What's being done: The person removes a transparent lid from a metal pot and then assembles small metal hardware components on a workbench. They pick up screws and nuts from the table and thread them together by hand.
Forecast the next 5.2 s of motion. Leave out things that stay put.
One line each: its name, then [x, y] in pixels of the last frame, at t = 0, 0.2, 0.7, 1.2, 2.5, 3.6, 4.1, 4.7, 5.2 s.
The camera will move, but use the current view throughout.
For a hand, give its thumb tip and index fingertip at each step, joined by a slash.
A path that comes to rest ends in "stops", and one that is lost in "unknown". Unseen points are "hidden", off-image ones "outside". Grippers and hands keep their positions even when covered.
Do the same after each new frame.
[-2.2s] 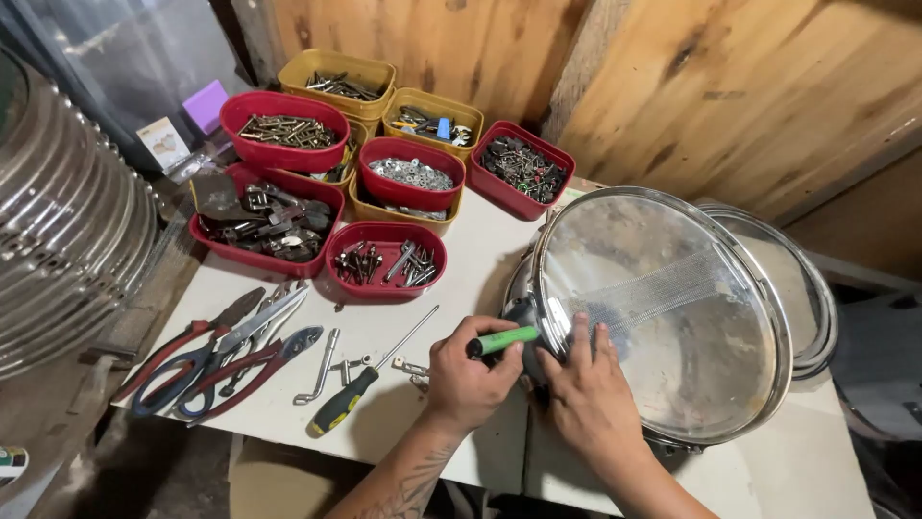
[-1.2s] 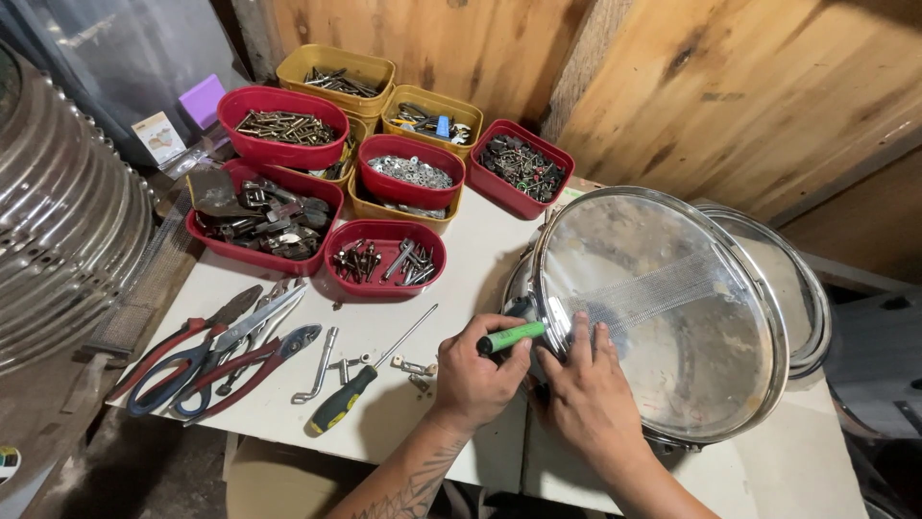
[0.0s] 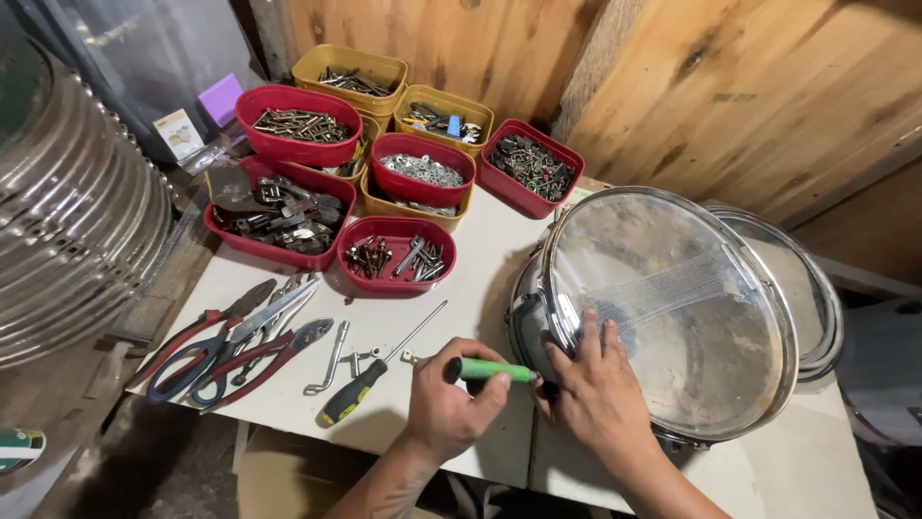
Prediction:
green marker pen: [490, 371] [502, 378] [522, 389] [522, 380] [377, 202] [385, 190] stops
left hand: [504, 375]/[499, 368] [517, 386]/[506, 377] [534, 398]/[527, 381] [514, 391]/[522, 370] [389, 220]/[394, 224] [454, 307]/[453, 297] [461, 453]/[462, 445] [506, 370]/[505, 354] [530, 329]/[526, 319]
right hand: [538, 388]/[546, 339] [537, 398]/[546, 339] [539, 399]/[546, 338] [558, 380]/[547, 340] [546, 386]/[541, 339] [546, 388]/[546, 342] [546, 383]/[543, 336] [552, 388]/[532, 331] [579, 411]/[604, 352]

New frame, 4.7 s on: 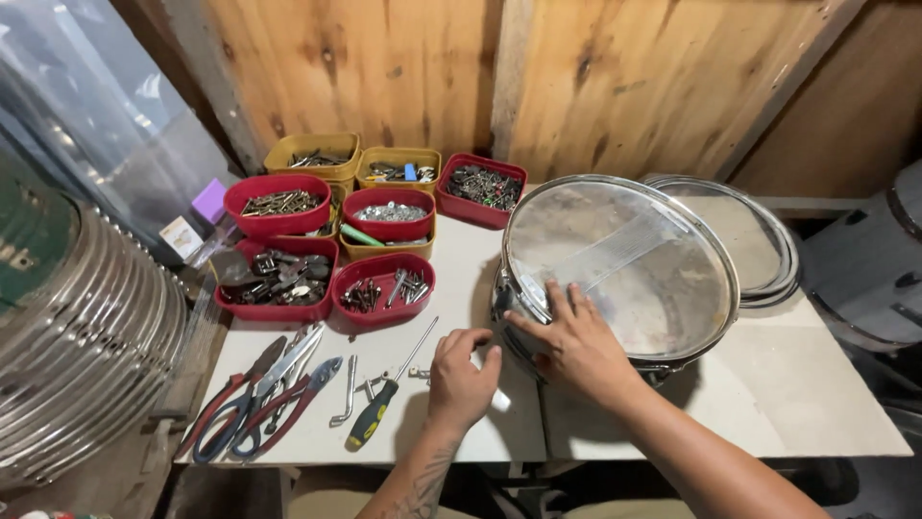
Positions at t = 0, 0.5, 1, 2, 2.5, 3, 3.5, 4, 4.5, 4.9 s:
left hand: [496, 349]/[492, 337] [502, 306]/[502, 302] [510, 317]/[515, 319] [511, 315]/[518, 319] [511, 319]/[513, 321] [515, 316]/[518, 319] [515, 318]/[519, 322] [509, 320]/[511, 325] [507, 315]/[508, 320] [505, 315]/[507, 318]
right hand: [540, 355]/[508, 310] [565, 365]/[566, 305] [749, 332]/[762, 309] [649, 232]/[675, 221] [664, 231]/[678, 220] [668, 227]/[677, 216] [667, 228]/[678, 215] [670, 227]/[674, 211] [675, 222]/[681, 214] [698, 236]/[707, 243]

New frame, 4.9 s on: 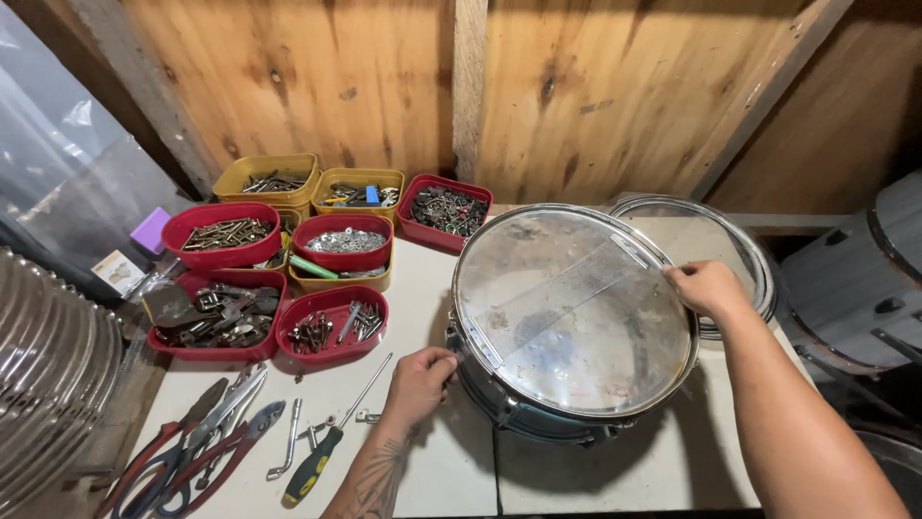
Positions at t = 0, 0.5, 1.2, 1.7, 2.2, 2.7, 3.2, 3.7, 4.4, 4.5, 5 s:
left hand: [454, 361]/[458, 361] [458, 361]/[461, 360] [457, 362]/[462, 360] [460, 364]/[462, 359] [459, 367]/[465, 363] [463, 351]/[466, 355] [458, 349]/[465, 352] [454, 348]/[460, 351] [460, 335]/[451, 354] [463, 323]/[458, 347] [465, 339]/[452, 356]
right hand: [665, 270]/[676, 274] [674, 271]/[686, 282] [683, 266]/[697, 279] [675, 274]/[691, 289] [673, 278]/[685, 290] [667, 273]/[684, 289] [688, 269]/[677, 275] [696, 258]/[682, 272] [684, 264]/[686, 270] [685, 263]/[687, 270] [698, 252]/[689, 266]

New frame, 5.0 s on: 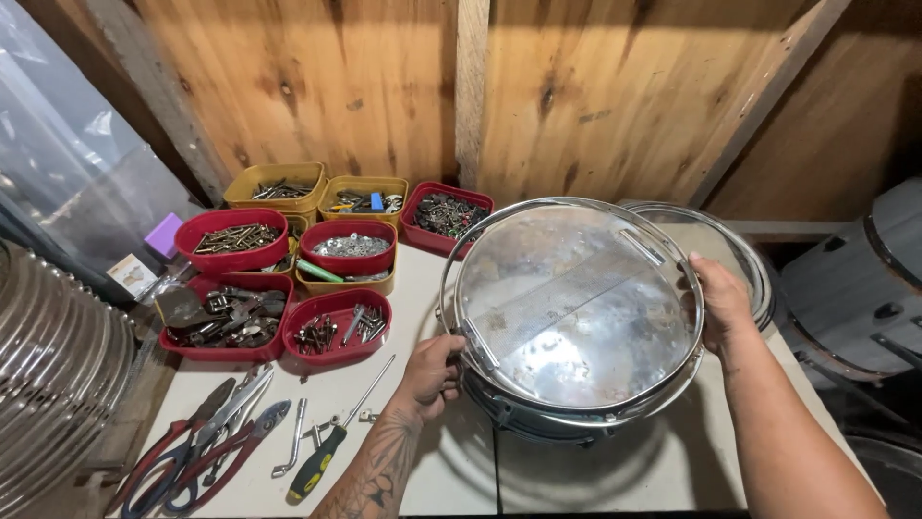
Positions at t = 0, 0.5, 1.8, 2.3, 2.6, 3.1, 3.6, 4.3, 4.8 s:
transparent drumhead (round lid): [579, 306] [591, 320] [593, 329] [623, 332] [662, 330] [758, 335] [806, 373] [781, 399] [780, 397]
snare wires with strap: [565, 296] [571, 303] [560, 304] [566, 311] [567, 312] [558, 308] [527, 325] stops
left hand: [466, 338]/[454, 353] [459, 360]/[448, 374] [476, 351]/[464, 368] [473, 334]/[460, 353] [472, 339]/[462, 355] [467, 342]/[456, 359] [465, 340]/[451, 356] [470, 338]/[454, 351] [471, 336]/[470, 354]
right hand: [693, 254]/[685, 268] [687, 278]/[687, 285] [686, 280]/[686, 288] [724, 294]/[719, 291] [773, 296]/[769, 297] [902, 336]/[889, 333] [919, 439]/outside [854, 446]/[890, 496] [650, 344]/[643, 324]

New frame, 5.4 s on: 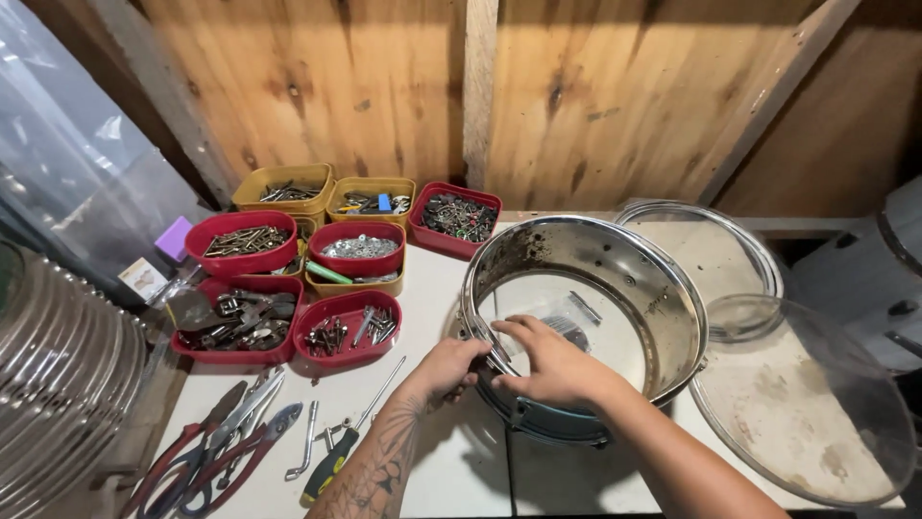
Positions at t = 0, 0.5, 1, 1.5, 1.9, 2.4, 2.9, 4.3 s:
chrome drum hoop: [585, 316] [581, 312] [580, 312] [582, 314] [586, 314] [584, 308] [591, 298] [599, 297]
left hand: [490, 345]/[486, 363] [489, 343]/[489, 359] [482, 343]/[476, 360] [484, 339]/[483, 342] [483, 335]/[483, 360] [482, 325]/[485, 359] [490, 331]/[472, 358] [493, 310]/[498, 333]
right hand: [498, 385]/[491, 327] [530, 373]/[486, 321] [683, 364]/[721, 337] [679, 396]/[658, 405] [697, 376]/[697, 365] [691, 352]/[692, 354] [692, 349]/[721, 341] [713, 339]/[707, 361]

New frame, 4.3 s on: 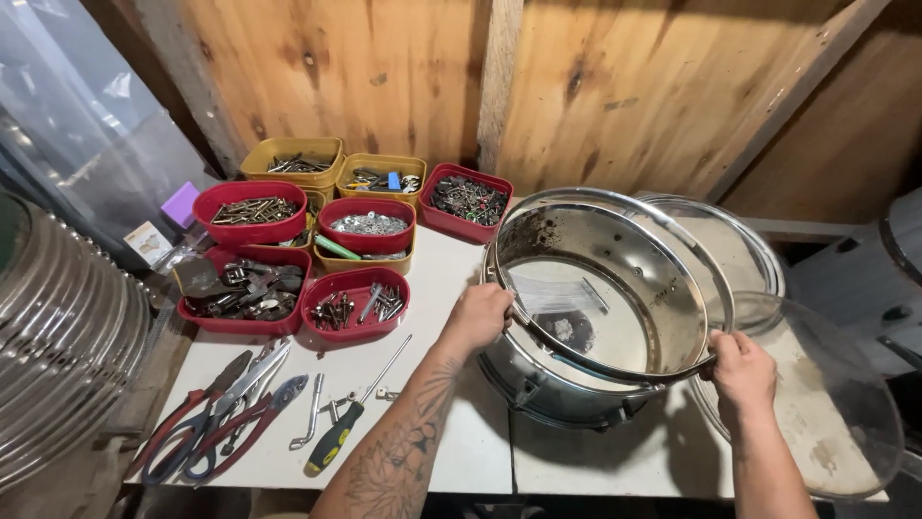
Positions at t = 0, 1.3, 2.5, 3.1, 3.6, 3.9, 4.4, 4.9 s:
chrome drum hoop: [611, 285] [596, 286] [598, 293] stops
left hand: [507, 292]/[510, 316] [513, 309]/[515, 326] [491, 340]/[499, 352] stops
right hand: [719, 333]/[711, 354] [523, 337]/[514, 303] [526, 348]/[520, 320] [529, 347]/[522, 315] [526, 349]/[519, 321] stops

